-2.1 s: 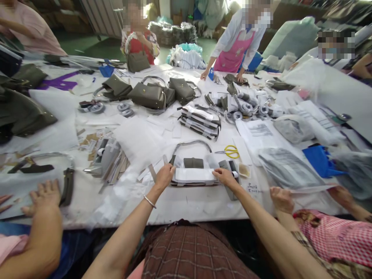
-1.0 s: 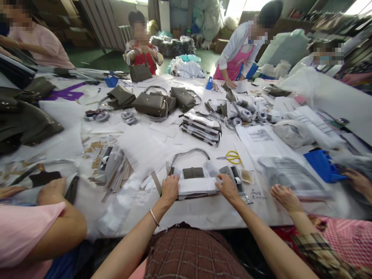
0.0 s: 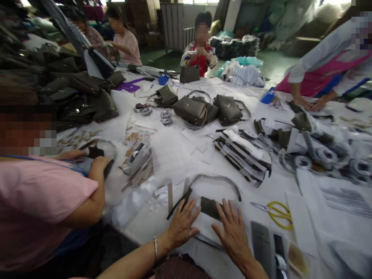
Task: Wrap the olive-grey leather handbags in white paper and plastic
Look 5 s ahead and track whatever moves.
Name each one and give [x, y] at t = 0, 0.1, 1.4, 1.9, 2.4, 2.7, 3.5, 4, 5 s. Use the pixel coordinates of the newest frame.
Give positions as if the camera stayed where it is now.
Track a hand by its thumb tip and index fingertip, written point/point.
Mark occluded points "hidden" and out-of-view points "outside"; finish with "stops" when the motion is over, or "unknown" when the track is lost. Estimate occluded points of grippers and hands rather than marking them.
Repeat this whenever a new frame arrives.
brown and white hang tag: hidden hidden hidden [160, 138] [147, 130] [158, 157] [187, 202] [199, 213] [203, 224]
left hand: [200, 232]/[202, 209] [199, 234]/[200, 210] [148, 131]/[147, 131] [164, 135]/[162, 135] [145, 122]/[147, 127] [157, 144]/[157, 153] [192, 207]/[198, 192] [207, 237]/[207, 192] [202, 195]/[205, 194]
right hand: [214, 225]/[217, 206] [207, 227]/[207, 209] unknown

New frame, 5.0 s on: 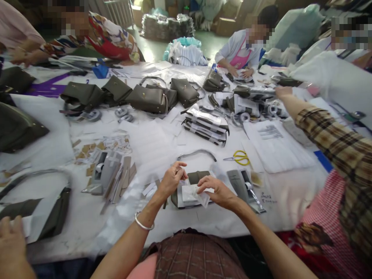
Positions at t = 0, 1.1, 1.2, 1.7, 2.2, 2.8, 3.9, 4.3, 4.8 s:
olive handbag in white wrapping: [196, 191] [198, 187] [197, 188] [197, 187] [190, 180] stops
brown and white hang tag: [195, 192] [195, 179] [193, 179] [190, 178] [188, 175] [184, 170] [176, 173] [171, 174] [172, 173]
left hand: [186, 170]/[189, 169] [131, 174]/[129, 182] [146, 172]/[146, 178] [179, 163]/[178, 163] [136, 179]/[136, 181] [138, 179]/[130, 185] [173, 178]/[176, 173] [169, 175]/[170, 178] [166, 171]/[167, 175]
right hand: [203, 191]/[200, 192] [191, 170]/[191, 172] [188, 169]/[188, 171] [183, 170]/[183, 172] [185, 172]/[184, 172] [190, 171]/[188, 173] [177, 175]/[174, 174] stops

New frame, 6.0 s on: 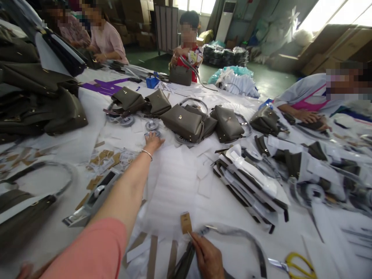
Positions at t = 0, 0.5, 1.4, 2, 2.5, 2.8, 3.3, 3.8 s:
brown and white hang tag: [186, 223] [187, 220] [184, 224] [175, 244] stops
coiled strap in plastic: [153, 136] [179, 134] [229, 241] [216, 241] [215, 245] [217, 247] stops
brown and white paper strip: [173, 257] [173, 257] [173, 257] [173, 257] [173, 257] [150, 271] outside outside
left hand: [165, 140]/[160, 140] [187, 151]/[185, 146] [192, 237]/[203, 229] [159, 247]/[161, 249] [158, 262]/[152, 251] [151, 270]/outside outside outside
right hand: [196, 244]/[190, 234] [196, 240]/[190, 232] [229, 245]/[230, 230] [216, 236]/[213, 227] [217, 240]/[215, 227] outside/[206, 267] outside outside

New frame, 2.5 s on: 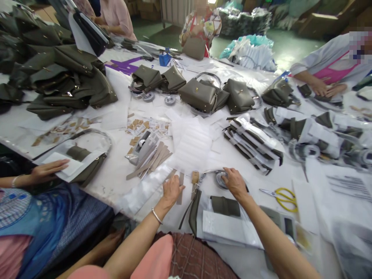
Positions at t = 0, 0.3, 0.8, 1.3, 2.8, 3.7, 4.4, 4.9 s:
coiled strap in plastic: [223, 179] [225, 179] [225, 179] [225, 179] [223, 180] [215, 178] stops
brown and white paper strip: [181, 188] [181, 189] [231, 214] [254, 194] [234, 179] [222, 167] [226, 166] [225, 165]
left hand: [183, 187]/[179, 181] [181, 186]/[179, 190] [224, 207]/[217, 209] [224, 188]/[220, 191] [220, 167]/[217, 176] [214, 167]/[213, 168] [221, 169]/[220, 170] [217, 177]/[217, 172]
right hand: [224, 176]/[223, 170] [219, 190]/[217, 185] [223, 210]/[219, 203] [241, 195]/[236, 194] [228, 178]/[225, 178] [220, 179]/[216, 176] [218, 172]/[221, 176] [219, 173]/[221, 175]

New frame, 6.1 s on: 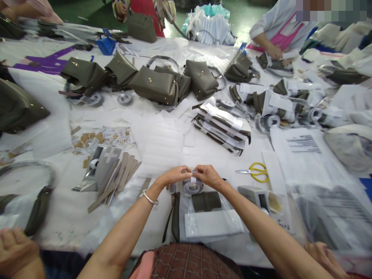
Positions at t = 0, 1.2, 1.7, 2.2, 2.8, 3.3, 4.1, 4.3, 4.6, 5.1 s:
brown and white paper strip: [193, 177] [190, 178] [188, 177] [187, 174] [187, 173] [187, 172] [188, 175] [190, 176] [192, 181] [190, 183]
piece of clear tape: hidden hidden hidden hidden [280, 245] [279, 242] [284, 273] [265, 247] [199, 205] [193, 187]
left hand: [191, 178]/[191, 177] [190, 182]/[191, 180] [190, 182]/[191, 178] [188, 177]/[188, 175] [188, 176]/[186, 177] [187, 175]/[187, 176] [190, 178]/[188, 176] [190, 180]/[189, 176] [192, 185]/[189, 178] [191, 187]/[189, 180]
right hand: [193, 174]/[193, 176] [192, 177]/[189, 177] [192, 188]/[188, 177] [267, 224]/[264, 219] [287, 248]/[279, 243] [283, 244]/[274, 237] [279, 262]/[286, 273] [266, 251]/[264, 252] [201, 202]/[201, 203] [192, 190]/[199, 187]

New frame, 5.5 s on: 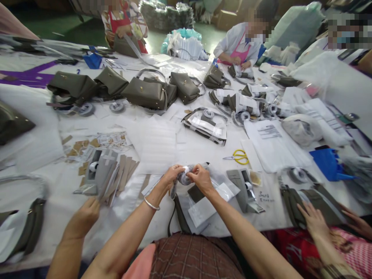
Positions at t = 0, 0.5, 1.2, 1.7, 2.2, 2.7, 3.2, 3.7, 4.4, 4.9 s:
olive handbag in white wrapping: [202, 201] [202, 201] [205, 198] [206, 197] [220, 125] [212, 124] [219, 125] [226, 126] stops
brown and white hang tag: hidden hidden hidden hidden hidden [190, 111] [193, 115] [199, 117] [199, 117] hidden
coiled strap in plastic: [185, 176] [190, 172] [194, 165] [194, 163] [217, 96] [211, 110] [212, 110] [216, 111] [216, 111] hidden
brown and white paper strip: [186, 170] [188, 165] [184, 165] [191, 159] hidden hidden hidden hidden hidden hidden
olive-grey leather handbag: [185, 87] [185, 87] [185, 87] [185, 87] [185, 87] [185, 87] [185, 87] [185, 87] [186, 85] [211, 86]
left hand: [187, 169]/[185, 171] [188, 166]/[187, 164] [183, 169]/[182, 163] [190, 160]/[192, 157] [214, 92]/[213, 83] [195, 114]/[192, 117] [200, 117]/[195, 122] [189, 108]/[189, 101] [187, 88]/[186, 89] [207, 78]/[201, 79]
right hand: [187, 173]/[193, 172] [192, 166]/[191, 167] [230, 209]/[231, 213] [219, 201]/[215, 201] [223, 135]/[221, 138] [218, 128]/[216, 133] [226, 131]/[225, 133] [204, 152]/[205, 150] [199, 153]/[199, 147] [211, 143]/[206, 144]

